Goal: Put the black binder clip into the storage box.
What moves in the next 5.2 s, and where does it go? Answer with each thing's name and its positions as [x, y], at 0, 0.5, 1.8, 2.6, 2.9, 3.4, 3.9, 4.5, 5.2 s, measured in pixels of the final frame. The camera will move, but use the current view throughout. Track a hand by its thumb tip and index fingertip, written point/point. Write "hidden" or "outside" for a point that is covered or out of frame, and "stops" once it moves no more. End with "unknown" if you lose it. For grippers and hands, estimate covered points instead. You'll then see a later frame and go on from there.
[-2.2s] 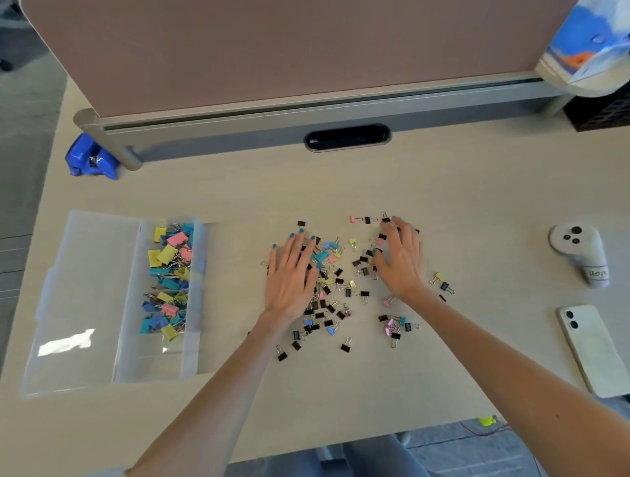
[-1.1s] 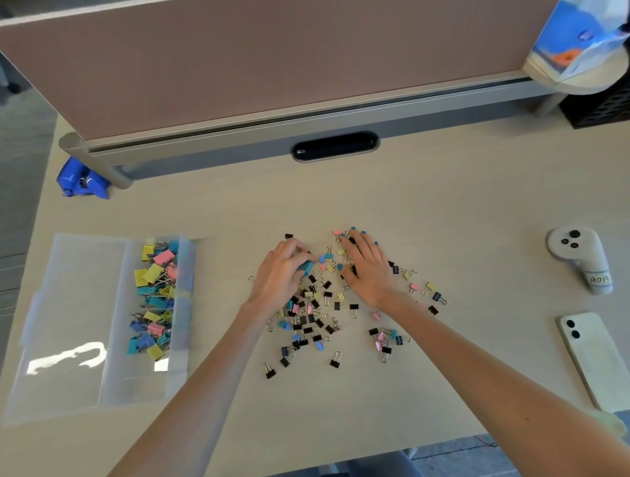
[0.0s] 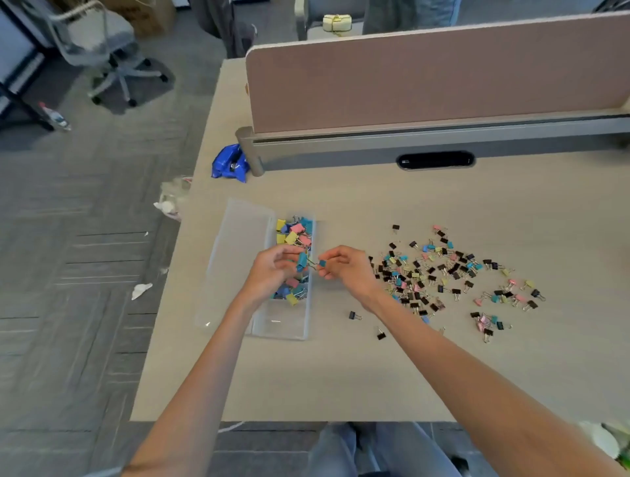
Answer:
large teal binder clip: [302, 261] [264, 275] hidden hidden hidden hidden hidden hidden hidden
pile of small binder clips: [433, 275] [433, 275] [433, 275] [433, 275] [429, 276] [436, 273] [440, 275] [448, 276] [450, 270]
left hand: [292, 273]/[300, 255] [258, 286]/[259, 272] [353, 288]/[359, 288] [367, 327]/[360, 294] [387, 318]/[380, 284] [415, 307]/[410, 274] [415, 291]/[413, 263] [438, 298]/[431, 264] [440, 282]/[431, 262]
right hand: [330, 266]/[324, 261] [315, 278]/[306, 276] [397, 311]/[391, 308] [417, 335]/[423, 333] [431, 341]/[429, 328] [458, 329]/[454, 319] [464, 322]/[514, 300] [481, 295]/[520, 275] [455, 291]/[475, 260]

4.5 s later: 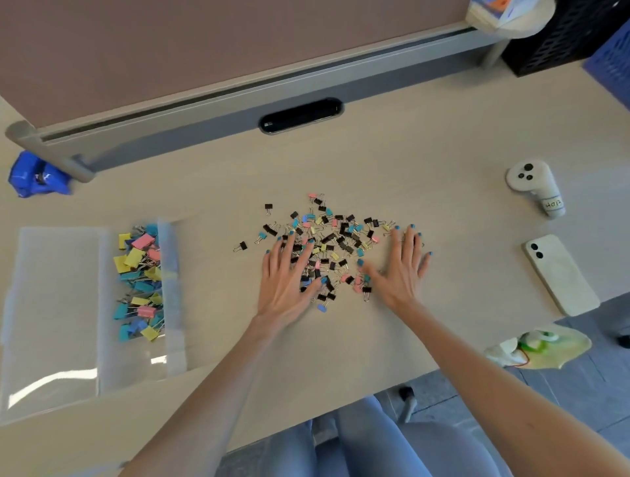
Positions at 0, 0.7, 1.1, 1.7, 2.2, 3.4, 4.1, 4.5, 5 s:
pile of small binder clips: [333, 246] [331, 241] [325, 238] [324, 240] [320, 249] stops
handful of small binder clips: hidden hidden hidden hidden [284, 242] [268, 241] [183, 270] [87, 313] [47, 344]
handful of small binder clips: hidden hidden hidden hidden [347, 225] [333, 224] [243, 259] [155, 297] [134, 341]
left hand: [321, 277]/[308, 240] [321, 258]/[311, 237] [318, 250]/[305, 248] [304, 238]/[304, 249] [284, 215]/[292, 219] [281, 222]/[290, 217] [188, 253]/[202, 250] [94, 294]/[114, 291] [47, 332]/[70, 326]
right hand: [364, 260]/[397, 228] [337, 264]/[352, 224] [332, 247]/[344, 234] [333, 233]/[340, 239] [337, 213]/[345, 233] [317, 217]/[314, 217] [242, 251]/[231, 249] [163, 285]/[143, 292] [133, 337]/[134, 330]

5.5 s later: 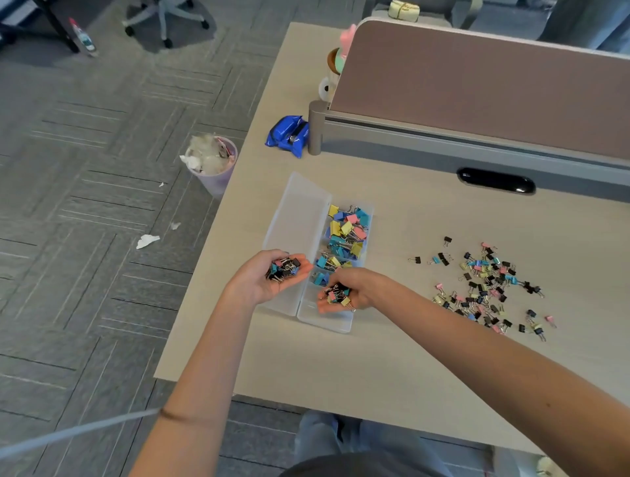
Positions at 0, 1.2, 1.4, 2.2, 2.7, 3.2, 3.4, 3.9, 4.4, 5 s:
handful of small binder clips: [283, 269] [313, 294] [320, 306] [330, 316] stops
handful of small binder clips: [338, 294] [324, 319] hidden hidden hidden hidden hidden hidden hidden hidden
left hand: [292, 259]/[306, 261] [325, 289]/[330, 294] [334, 302]/[335, 302] [327, 306]/[323, 301] [334, 291]/[336, 293] [362, 277]/[370, 283] [392, 286]/[403, 292] [438, 300]/[449, 289] [461, 313]/[466, 286] [475, 295]/[481, 272]
right hand: [331, 291]/[326, 291] [365, 291]/[353, 297] [374, 299]/[362, 303] [376, 308]/[366, 311] [374, 304]/[366, 307] [397, 296]/[386, 295] [430, 298]/[420, 297] [498, 327]/[496, 321] [474, 329]/[504, 296] [483, 301]/[492, 273]

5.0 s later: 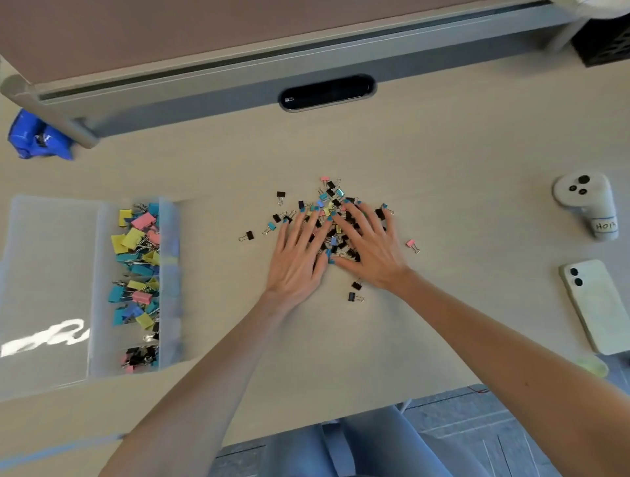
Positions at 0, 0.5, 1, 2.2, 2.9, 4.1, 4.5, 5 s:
pile of small binder clips: [335, 228] [337, 239] stops
handful of small binder clips: hidden hidden hidden [297, 207] [293, 209] [76, 316] [41, 339] [39, 338]
handful of mostly black binder clips: hidden hidden hidden [363, 210] [353, 201] [112, 325] [78, 358] [71, 367]
left hand: [322, 251]/[323, 220] [332, 240]/[322, 233] [328, 230]/[321, 237] [318, 192]/[308, 203] [311, 193]/[296, 206] [83, 298]/[105, 298] [45, 327]/[68, 321] [42, 329]/[62, 324]
right hand: [330, 256]/[338, 215] [344, 229]/[354, 226] [349, 222]/[359, 235] [353, 203]/[345, 208] [345, 184]/[334, 205] [141, 298]/[118, 311] [104, 340]/[101, 336] [101, 342]/[109, 341]

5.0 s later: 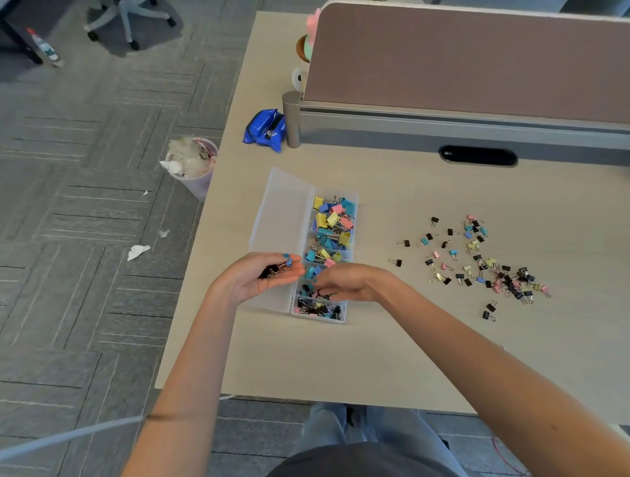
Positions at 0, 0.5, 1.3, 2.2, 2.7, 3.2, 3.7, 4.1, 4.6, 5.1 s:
handful of small binder clips: [276, 268] [285, 274] [309, 286] [320, 292] [320, 292] [320, 292] [320, 292] [320, 292] hidden hidden
left hand: [291, 260]/[300, 262] [295, 269]/[306, 270] [316, 287]/[321, 283] [314, 280]/[325, 281] [393, 286]/[400, 288] [439, 321]/[445, 322] [429, 297]/[442, 295] [427, 285]/[430, 254] [441, 268]/[448, 244] [472, 269]/[475, 244]
right hand: [314, 285]/[311, 287] [336, 281]/[326, 271] [352, 260]/[342, 261] [363, 275]/[351, 276] [424, 292]/[413, 288] [494, 349]/[504, 343] [481, 321]/[492, 308] [467, 316]/[523, 303] [473, 294]/[517, 268] [504, 284]/[533, 265]

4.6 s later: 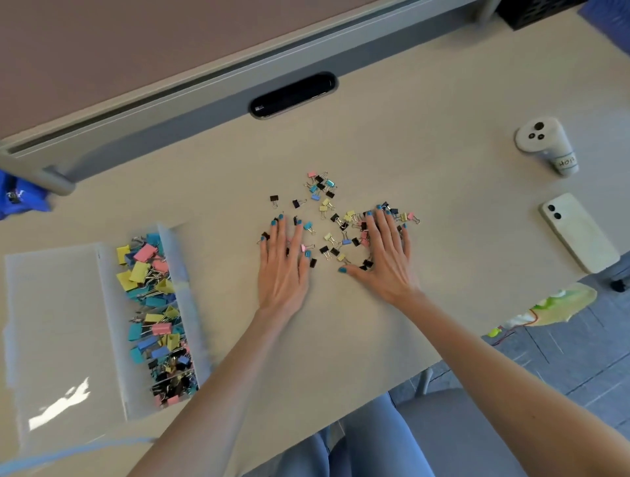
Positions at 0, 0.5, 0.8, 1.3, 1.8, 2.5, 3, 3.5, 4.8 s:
pile of small binder clips: [337, 226] [347, 227] [346, 225] [343, 221] [344, 223] [346, 218] [342, 213] [336, 220] [336, 220]
handful of small binder clips: hidden hidden hidden hidden hidden hidden [305, 206] [287, 213] hidden
handful of small binder clips: hidden hidden hidden hidden hidden [371, 210] [367, 206] [351, 211] [167, 316]
left hand: [299, 253]/[295, 223] [328, 240]/[321, 209] [335, 251]/[328, 213] [335, 225]/[330, 211] [332, 225]/[322, 227] [327, 211]/[319, 218] [312, 196]/[310, 211] [297, 192]/[296, 201] unknown
right hand: [341, 265]/[372, 213] [365, 239]/[386, 201] [350, 267]/[369, 211] [355, 222]/[358, 207] [354, 218]/[366, 222] [359, 202]/[374, 215] [351, 189]/[365, 199] [336, 200]/[345, 204] [153, 305]/[140, 322]

